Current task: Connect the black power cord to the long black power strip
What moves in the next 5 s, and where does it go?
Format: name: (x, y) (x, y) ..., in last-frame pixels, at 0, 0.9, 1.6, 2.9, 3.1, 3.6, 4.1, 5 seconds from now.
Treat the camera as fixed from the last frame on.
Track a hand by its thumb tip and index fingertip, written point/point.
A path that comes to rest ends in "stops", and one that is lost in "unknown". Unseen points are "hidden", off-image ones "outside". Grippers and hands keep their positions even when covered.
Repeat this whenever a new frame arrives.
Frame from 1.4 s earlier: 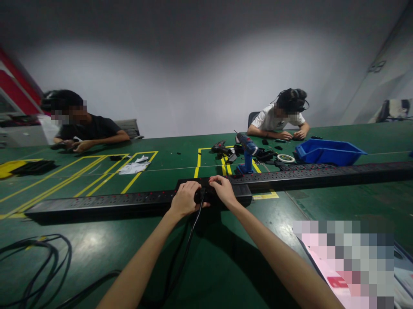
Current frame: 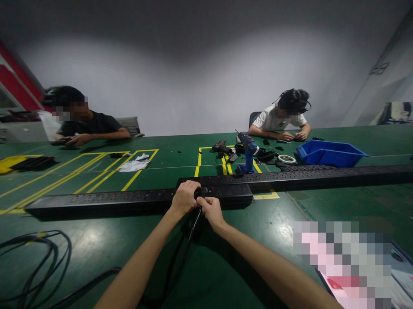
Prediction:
black power cord with plug: (194, 228) (197, 228) (194, 228) (194, 225) (194, 226) (199, 229) (195, 226) (205, 230)
right hand: (198, 197)/(198, 207) (200, 195)/(201, 207) (201, 193)/(201, 205) (201, 192)/(203, 205) (201, 190)/(202, 203) (201, 196)/(202, 208) (201, 191)/(202, 205) (205, 205)/(206, 218)

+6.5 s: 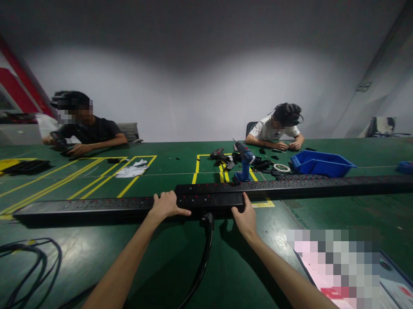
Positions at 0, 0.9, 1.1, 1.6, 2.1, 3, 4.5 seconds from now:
black power cord with plug: (210, 241) (210, 241) (210, 241) (210, 241) (210, 241) (208, 246) (189, 230)
long black power strip: (131, 209) (125, 210) stops
left hand: (189, 211)/(175, 196) (183, 213)/(174, 196) (183, 212)/(174, 195) (183, 212)/(174, 194) (189, 206)/(182, 182) (208, 227)/(216, 213) (197, 199)/(202, 192)
right hand: (235, 205)/(244, 192) (228, 208)/(231, 192) (228, 207)/(230, 192) (228, 206)/(230, 193) (232, 206)/(232, 192) (221, 222)/(220, 222) (220, 222)/(221, 221)

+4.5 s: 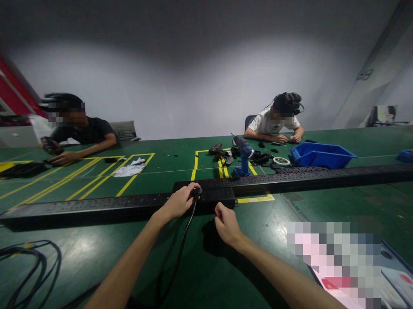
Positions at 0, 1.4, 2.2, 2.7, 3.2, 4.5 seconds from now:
right hand: (220, 217)/(220, 217) (219, 219)/(218, 218) (218, 219)/(218, 218) (217, 220)/(216, 219) (199, 187)/(196, 185) (190, 179)/(195, 179)

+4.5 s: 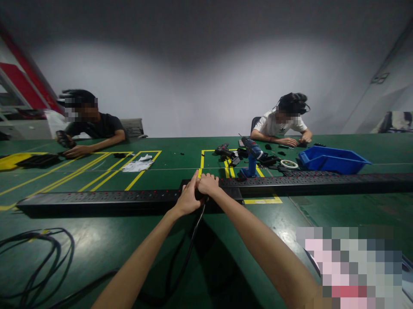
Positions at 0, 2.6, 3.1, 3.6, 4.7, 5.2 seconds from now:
left hand: (204, 198)/(197, 170) (217, 180)/(215, 181) (219, 181)/(218, 177) (208, 170)/(211, 172) (200, 193)/(205, 189) (200, 193)/(204, 191)

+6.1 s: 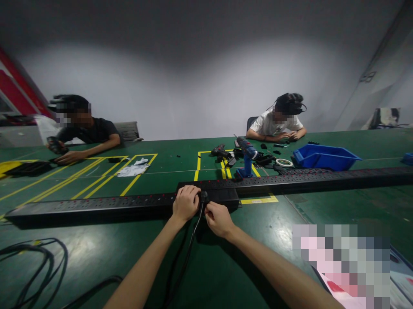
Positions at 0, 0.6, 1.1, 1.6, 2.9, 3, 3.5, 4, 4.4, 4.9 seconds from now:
right hand: (209, 213)/(207, 216) (208, 212)/(205, 216) (203, 197)/(201, 210) (199, 199)/(202, 208) (201, 197)/(201, 206) (200, 199)/(201, 208) (201, 194)/(201, 204) (199, 200)/(201, 208) (200, 194)/(201, 204) (197, 203)/(199, 213)

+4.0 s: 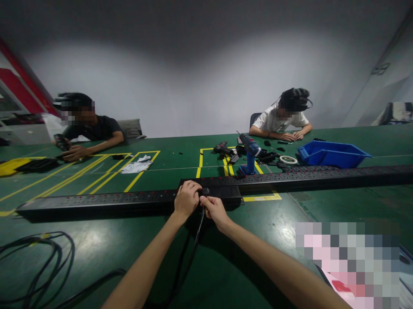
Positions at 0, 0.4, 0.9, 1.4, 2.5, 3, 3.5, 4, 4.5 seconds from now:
black power cord with plug: (200, 226) (194, 226) (202, 229) (205, 229) (195, 210) (195, 209) (191, 210) (192, 212) (193, 213)
left hand: (196, 191)/(202, 189) (197, 191)/(202, 189) (197, 192)/(202, 189) (195, 192)/(203, 188) (197, 184)/(202, 175) (202, 182)/(206, 174) (205, 183)/(208, 174) stops
right hand: (200, 197)/(203, 205) (201, 191)/(203, 201) (199, 200)/(200, 210) (208, 200)/(204, 207) (200, 210)/(202, 221) (197, 215)/(201, 225) stops

